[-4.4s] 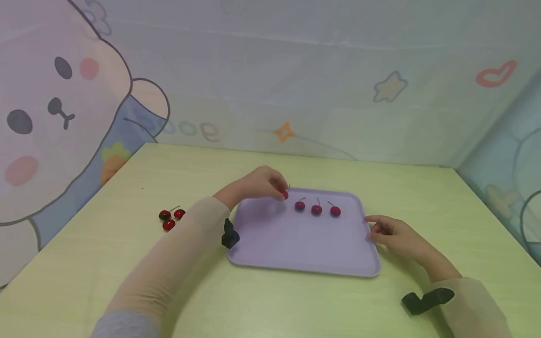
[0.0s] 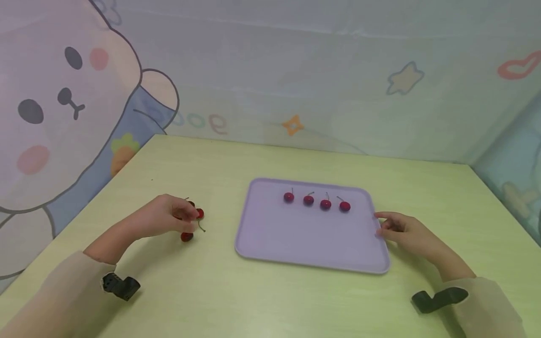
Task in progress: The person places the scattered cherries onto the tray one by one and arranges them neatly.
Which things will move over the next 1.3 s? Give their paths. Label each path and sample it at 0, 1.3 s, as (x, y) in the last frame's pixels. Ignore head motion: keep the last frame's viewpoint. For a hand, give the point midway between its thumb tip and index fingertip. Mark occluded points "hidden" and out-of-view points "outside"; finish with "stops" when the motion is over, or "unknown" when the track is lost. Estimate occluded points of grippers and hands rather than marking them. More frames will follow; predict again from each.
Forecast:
left hand: (201, 220) (195, 235)

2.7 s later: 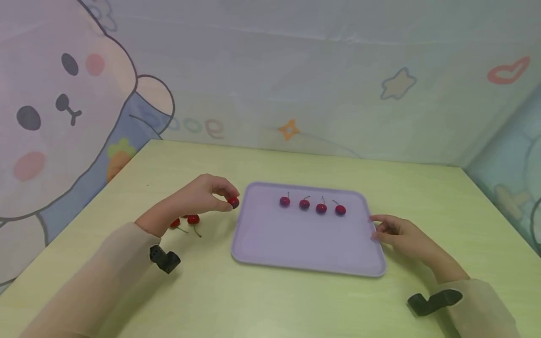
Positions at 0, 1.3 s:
red cherry: (233, 202) (260, 190)
left hand: (235, 201) (260, 189)

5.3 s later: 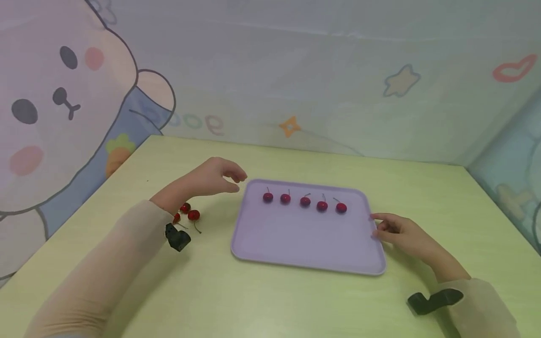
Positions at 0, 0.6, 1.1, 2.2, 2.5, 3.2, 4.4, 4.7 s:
red cherry: (194, 215) (194, 215) (194, 215) (197, 213) (195, 210) (202, 195) (279, 193) (297, 198)
left hand: (242, 183) (217, 193) (205, 207) (206, 210) (203, 208) (210, 195) (282, 194) (298, 200)

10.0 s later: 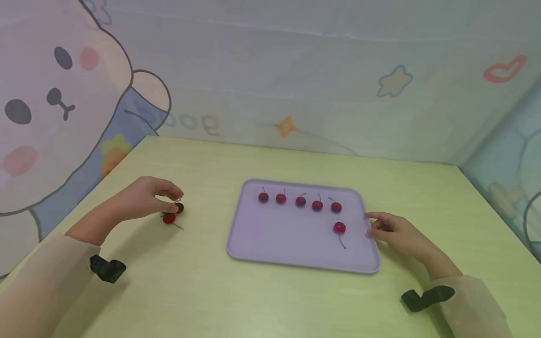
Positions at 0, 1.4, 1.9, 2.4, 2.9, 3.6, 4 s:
red cherry: (169, 218) (171, 221) (174, 219) (191, 210) (216, 203) (255, 204) (277, 207)
left hand: (186, 201) (181, 218) (184, 216) (198, 209) (221, 203) (256, 204) (277, 207)

